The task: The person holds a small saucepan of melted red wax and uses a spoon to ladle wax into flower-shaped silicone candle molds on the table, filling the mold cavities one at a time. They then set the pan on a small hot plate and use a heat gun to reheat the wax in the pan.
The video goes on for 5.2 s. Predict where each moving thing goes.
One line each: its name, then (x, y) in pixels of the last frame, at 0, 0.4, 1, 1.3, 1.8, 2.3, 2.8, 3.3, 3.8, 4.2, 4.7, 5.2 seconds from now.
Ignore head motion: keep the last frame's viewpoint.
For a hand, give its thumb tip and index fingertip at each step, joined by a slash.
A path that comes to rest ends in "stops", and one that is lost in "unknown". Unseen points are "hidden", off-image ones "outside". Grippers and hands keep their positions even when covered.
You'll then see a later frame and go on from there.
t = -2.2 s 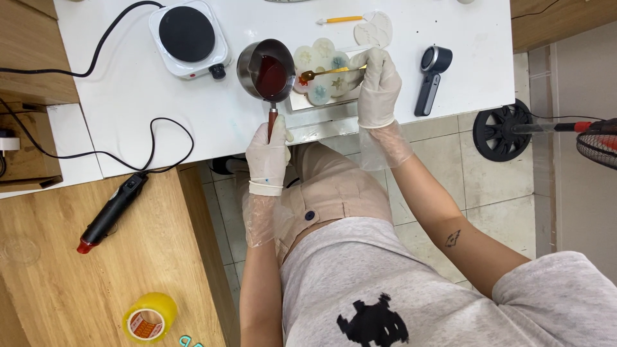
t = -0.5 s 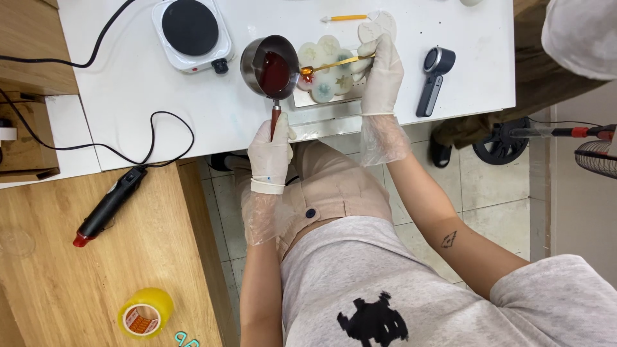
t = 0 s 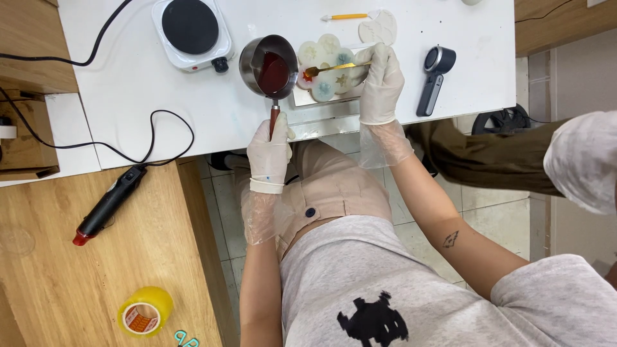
small steel saucepan with wooden handle: (270, 68) (269, 68) (278, 67) (286, 66) (296, 59) (302, 60) (298, 59) (287, 60) (286, 61) (284, 62) (287, 62) (293, 61)
long gold spoon: (335, 67) (325, 72) (343, 55) (338, 62) (330, 65) (342, 62) (344, 60) (351, 60) (353, 64) (342, 69) (351, 59) (331, 64)
left hand: (282, 116)/(290, 132) (283, 116)/(291, 132) (289, 117)/(297, 132) (296, 117)/(303, 133) (304, 114)/(308, 129) (307, 113)/(312, 128) (304, 112)/(309, 128) (294, 111)/(299, 128) (293, 112)/(299, 130) (292, 112)/(300, 123) (295, 111)/(301, 127) (300, 113)/(305, 130)
right hand: (381, 49)/(362, 59) (357, 66)/(352, 77) (399, 29)/(375, 36) (390, 43)/(366, 54) (377, 39)/(354, 53) (393, 37)/(370, 50) (397, 37)/(372, 49) (405, 38)/(382, 49) (404, 47)/(383, 58) (379, 61)/(369, 73) (411, 43)/(386, 52) (378, 43)/(356, 54)

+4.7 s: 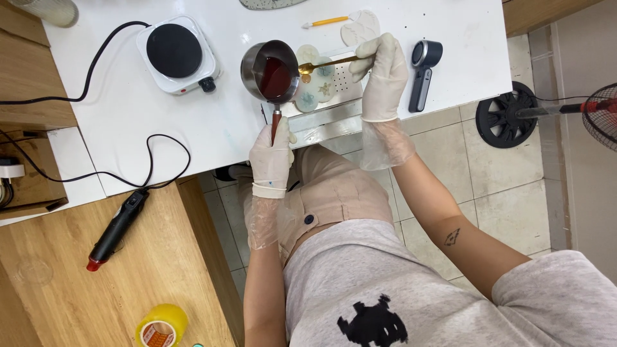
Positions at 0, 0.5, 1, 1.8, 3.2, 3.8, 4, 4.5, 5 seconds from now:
long gold spoon: (333, 63) (313, 70) (318, 69) (332, 69) (311, 67) (312, 72) (317, 69) (331, 67) (334, 66)
right hand: (389, 41)/(367, 51) (356, 44)/(337, 57) (365, 39)/(346, 54) (382, 46)/(363, 57) (358, 42)/(337, 56) (358, 39)/(338, 54) (366, 37)/(344, 54) (381, 39)/(360, 52) (385, 44)/(365, 55)

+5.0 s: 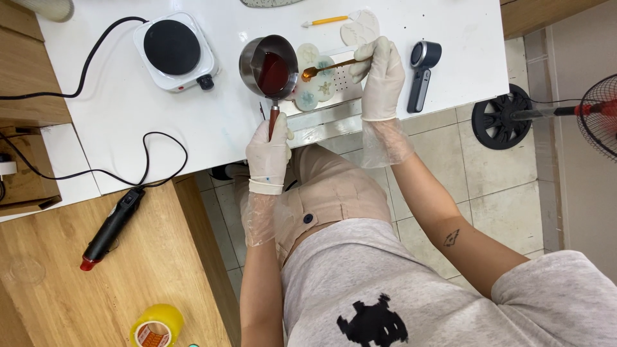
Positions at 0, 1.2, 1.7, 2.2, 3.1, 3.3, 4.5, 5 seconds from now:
small steel saucepan with wooden handle: (269, 68) (278, 68) (281, 66) (281, 69) (271, 71) (270, 71) (283, 70) (283, 69)
long gold spoon: (334, 66) (314, 67) (312, 69) (321, 68) (333, 68) (334, 68) (316, 66) (315, 68)
right hand: (385, 44)/(364, 55) (358, 44)/(338, 58) (355, 41)/(337, 54) (371, 39)/(351, 54) (383, 46)/(363, 58) (377, 52)/(359, 64) (358, 40)/(340, 52) (363, 36)/(342, 52)

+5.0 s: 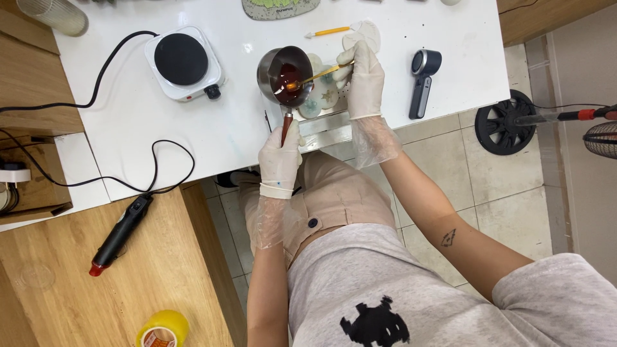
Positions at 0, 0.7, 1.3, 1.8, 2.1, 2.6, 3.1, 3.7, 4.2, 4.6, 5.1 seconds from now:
small steel saucepan with wooden handle: (285, 77) (272, 78) (270, 77) (274, 78) (280, 75) (284, 74) (274, 77) (272, 78) (272, 77) (279, 78) (284, 75)
long gold spoon: (317, 76) (336, 74) (324, 82) (333, 68) (318, 74) (315, 78) (331, 73) (336, 75) (327, 84) (320, 76) (317, 77)
right hand: (364, 45)/(343, 60) (385, 49)/(365, 62) (358, 72)/(351, 83) (389, 46)/(366, 59) (362, 53)/(343, 62) (359, 48)/(340, 63) (378, 46)/(359, 60) (386, 55)/(368, 65) (362, 75)/(356, 86) (365, 54)/(344, 66) (364, 50)/(345, 64)

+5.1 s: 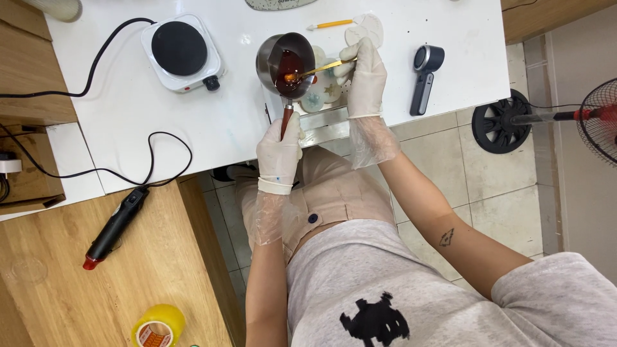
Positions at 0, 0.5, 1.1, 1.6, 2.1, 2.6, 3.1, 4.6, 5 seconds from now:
small steel saucepan with wooden handle: (285, 67) (275, 68) (271, 69) (273, 69) (274, 67) (283, 66) (277, 66) (273, 68) (278, 67)
long gold spoon: (318, 69) (336, 67) (336, 69) (328, 76) (318, 65) (315, 71) (333, 64) (338, 60) (314, 69)
right hand: (367, 43)/(347, 57) (387, 43)/(367, 56) (384, 53)/(365, 64) (362, 66)/(355, 76) (366, 44)/(344, 56) (359, 42)/(340, 47) (383, 40)/(362, 53) (397, 37)/(373, 50) (355, 43)/(335, 56)

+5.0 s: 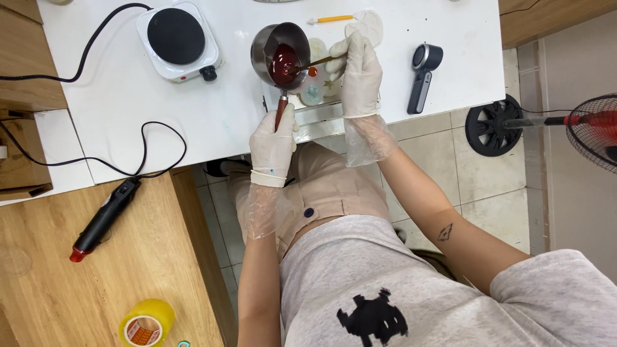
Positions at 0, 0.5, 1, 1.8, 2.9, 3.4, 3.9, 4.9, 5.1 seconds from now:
long gold spoon: (316, 63) (323, 63) (342, 64) (325, 71) (336, 63) (339, 68) (330, 73) (318, 70) (318, 70)
right hand: (358, 38)/(338, 50) (373, 37)/(351, 51) (394, 43)/(373, 55) (359, 65)/(352, 74) (388, 41)/(367, 54) (389, 48)/(369, 60) (355, 73)/(356, 80) (364, 45)/(344, 60) (367, 44)/(347, 57)

